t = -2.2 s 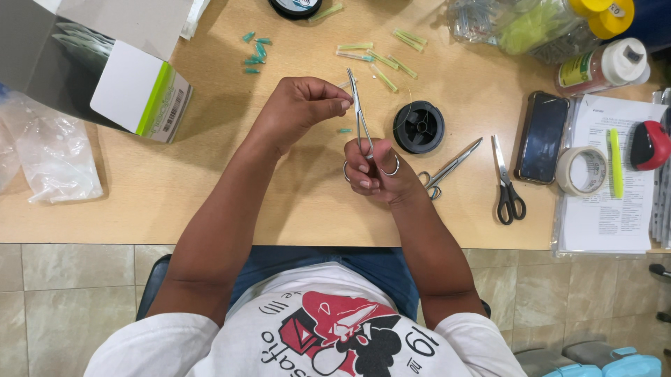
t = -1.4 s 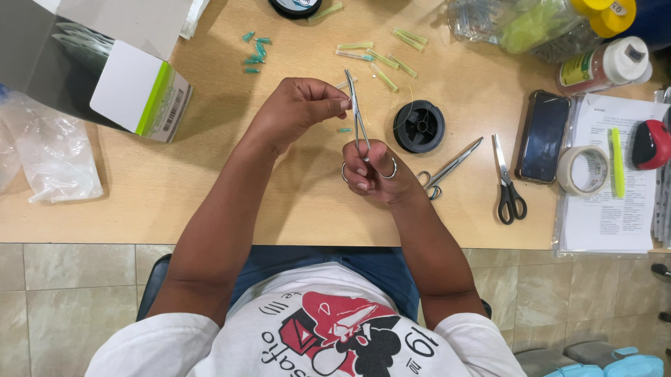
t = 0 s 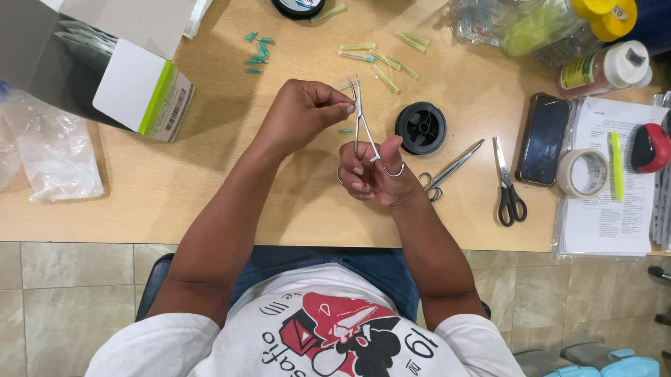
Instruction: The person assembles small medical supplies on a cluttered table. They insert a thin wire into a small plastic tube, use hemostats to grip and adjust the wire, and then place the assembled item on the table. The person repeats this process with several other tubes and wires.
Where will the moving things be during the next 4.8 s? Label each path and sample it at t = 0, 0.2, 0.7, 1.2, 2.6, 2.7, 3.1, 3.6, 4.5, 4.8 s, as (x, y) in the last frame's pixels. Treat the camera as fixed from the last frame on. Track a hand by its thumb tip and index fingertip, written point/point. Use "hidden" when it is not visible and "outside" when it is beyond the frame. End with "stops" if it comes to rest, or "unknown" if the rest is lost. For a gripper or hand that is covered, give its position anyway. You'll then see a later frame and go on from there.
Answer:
steel hemostat clamp: (362, 125) (361, 125) (362, 124) (361, 125) (360, 125) (361, 125) (364, 122) (367, 122) (374, 117) (359, 129)
left hand: (348, 114)/(352, 107) (346, 113)/(352, 108) (345, 111)/(350, 106) (344, 112)/(351, 106) (336, 78)/(342, 81) (347, 88)/(354, 89) (353, 100)/(358, 103) (354, 103)/(359, 106) (350, 92)/(359, 87) (338, 80)/(344, 72)
right hand: (404, 136)/(359, 170) (401, 136)/(360, 170) (396, 137)/(364, 171) (378, 146)/(368, 174) (387, 154)/(351, 175) (393, 147)/(346, 172) (397, 145)/(351, 170) (399, 141)/(365, 170) (368, 160)/(355, 163) (342, 174)/(360, 170)

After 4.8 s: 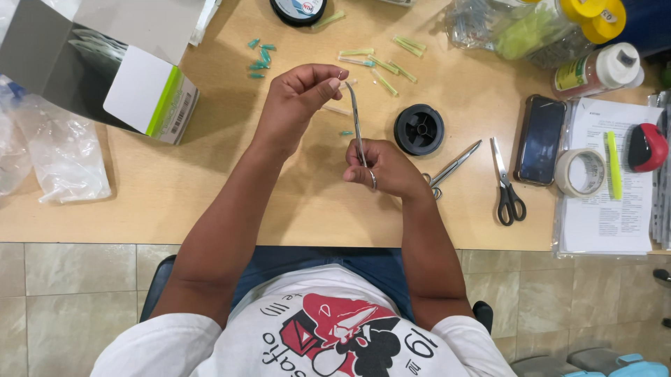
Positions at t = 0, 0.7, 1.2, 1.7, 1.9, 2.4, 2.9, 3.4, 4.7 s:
steel hemostat clamp: (358, 129) (359, 125) (355, 129) (355, 131) (354, 132) (361, 173) (351, 184) stops
thin needle with nylon thread: (345, 80) (346, 83) (342, 88) (341, 91) (342, 93) (340, 82) (347, 93) (352, 98) hidden
left hand: (337, 82)/(343, 74) (342, 90)/(348, 77) (339, 90)/(338, 99) (340, 94)/(338, 101) (341, 97)/(341, 101) (333, 86)/(336, 84) (344, 93)/(345, 95) (346, 106)/(349, 99) (321, 69)/(328, 64)
right hand: (342, 174)/(359, 170) (345, 171)/(363, 173) (336, 173)/(367, 169) (336, 173)/(364, 169) (332, 182)/(363, 167) (374, 224)/(381, 162) (371, 204)/(363, 159) (357, 91)/(358, 86) (345, 102)/(347, 106)

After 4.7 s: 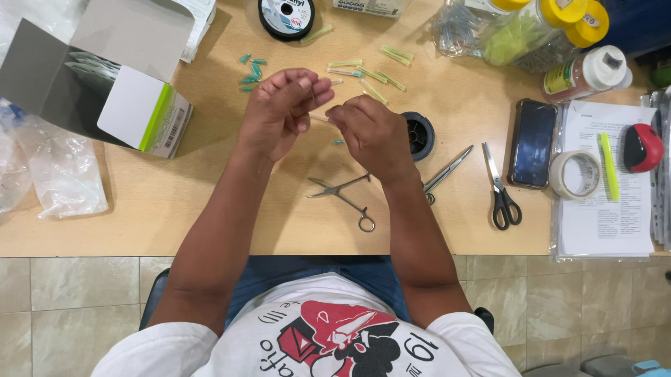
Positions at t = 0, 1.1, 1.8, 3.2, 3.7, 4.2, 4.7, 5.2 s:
thin needle with nylon thread: hidden hidden hidden (336, 99) (346, 107) (348, 115) (342, 122) (346, 124)
left hand: (308, 82)/(315, 78) (323, 104)/(330, 85) (318, 93)/(326, 72) (335, 105)/(341, 83) (337, 117)/(348, 103) (338, 121)/(347, 108) (344, 139)/(346, 119) (345, 134)/(346, 112)
right hand: (332, 113)/(335, 117) (349, 109)/(347, 111) (335, 118)/(335, 119) (342, 111)/(341, 116) (351, 105)/(352, 105) (351, 109)/(356, 96) (345, 125)/(344, 87) (350, 127)/(350, 97)

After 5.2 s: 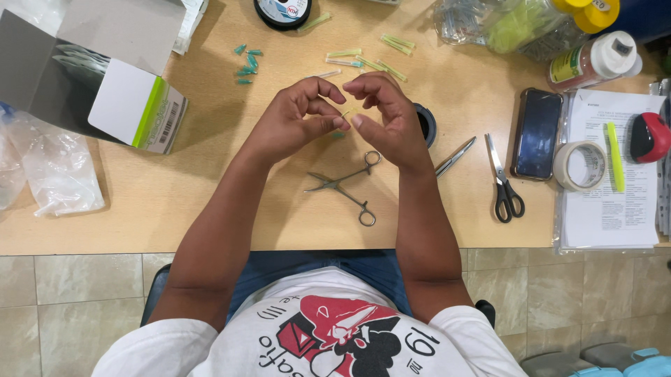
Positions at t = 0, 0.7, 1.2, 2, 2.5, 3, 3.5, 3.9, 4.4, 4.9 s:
thin needle with nylon thread: (345, 115) (336, 94) (319, 84) hidden hidden hidden (345, 103) (339, 102) (334, 103) (329, 104)
left hand: (344, 126)/(345, 102) (326, 92)/(320, 74) (316, 79)/(303, 60) (343, 109)/(338, 84) (340, 118)/(342, 91) (336, 116)/(347, 85) (341, 108)/(345, 98) (334, 105)/(337, 100) (328, 105)/(329, 107) (330, 111)/(326, 107)
right hand: (349, 118)/(349, 87) (359, 99)/(361, 99) (323, 115)/(331, 120) (340, 103)/(342, 102) (338, 119)/(343, 116) (345, 109)/(343, 108) (352, 97)/(349, 100) (345, 98)/(344, 97) (325, 112)/(320, 95) (332, 110)/(330, 104)

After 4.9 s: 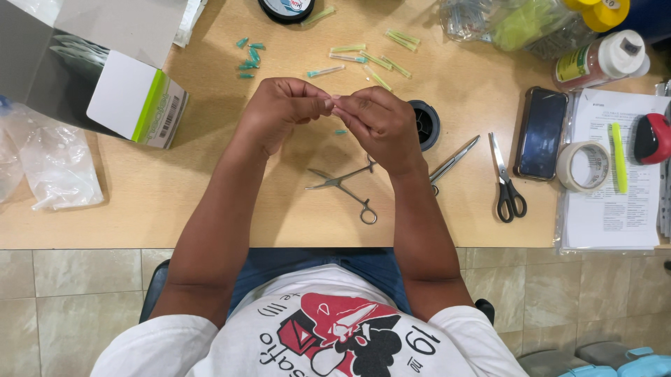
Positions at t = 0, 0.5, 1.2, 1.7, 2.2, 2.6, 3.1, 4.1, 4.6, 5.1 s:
thin needle with nylon thread: (333, 101) (361, 90) (352, 95) (351, 96) (351, 98) (351, 97) (350, 97) (341, 105) (344, 109) (345, 112)
translucent yellowish needle cap: (325, 107) (325, 107) (335, 92) (342, 95) (345, 97) (351, 98) (335, 98) (340, 105) hidden hidden
left hand: (334, 108)/(330, 103) (338, 117)/(341, 99) (330, 90)/(333, 91) (333, 94)/(334, 94) (334, 95)/(337, 96) (337, 96)/(349, 97) (347, 105)/(351, 94) (343, 108)/(338, 104) (344, 115)/(342, 109) (345, 117)/(343, 111)
right hand: (336, 107)/(334, 101) (369, 88)/(369, 87) (361, 93)/(361, 97) (360, 95)/(359, 98) (352, 100)/(357, 89) (337, 115)/(348, 74) (357, 94)/(352, 80) (340, 109)/(340, 95) (343, 113)/(343, 106) (344, 115)/(345, 108)

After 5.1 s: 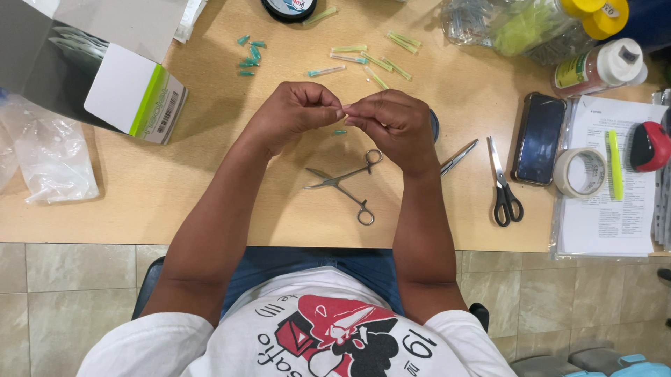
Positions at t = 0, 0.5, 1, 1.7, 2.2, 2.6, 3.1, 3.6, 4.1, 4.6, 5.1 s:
translucent yellowish needle cap: hidden hidden hidden (338, 86) (331, 57) (326, 39) (319, 39) stops
clear-capped needle with teal hub: (326, 71) (326, 71) (326, 71) (326, 71) (326, 71) (326, 71) (341, 82) (331, 88) (319, 96) (339, 108) (340, 119)
left hand: (345, 118)/(343, 112) (343, 115)/(342, 109) (339, 105)/(344, 110) (333, 90)/(340, 91) (313, 67)/(316, 65) (323, 46)/(321, 33) (331, 86)/(332, 84) (340, 110)/(340, 117) (316, 86)/(323, 90) (342, 114)/(347, 104) (330, 117)/(343, 122)
right hand: (344, 116)/(345, 109) (343, 113)/(346, 107) (346, 105)/(348, 103) (341, 92)/(341, 85) (432, 59)/(426, 60) (413, 66)/(409, 74) (364, 79)/(362, 89) (347, 87)/(355, 115) (344, 97)/(351, 105) (347, 95)/(357, 109) (343, 107)/(360, 127)

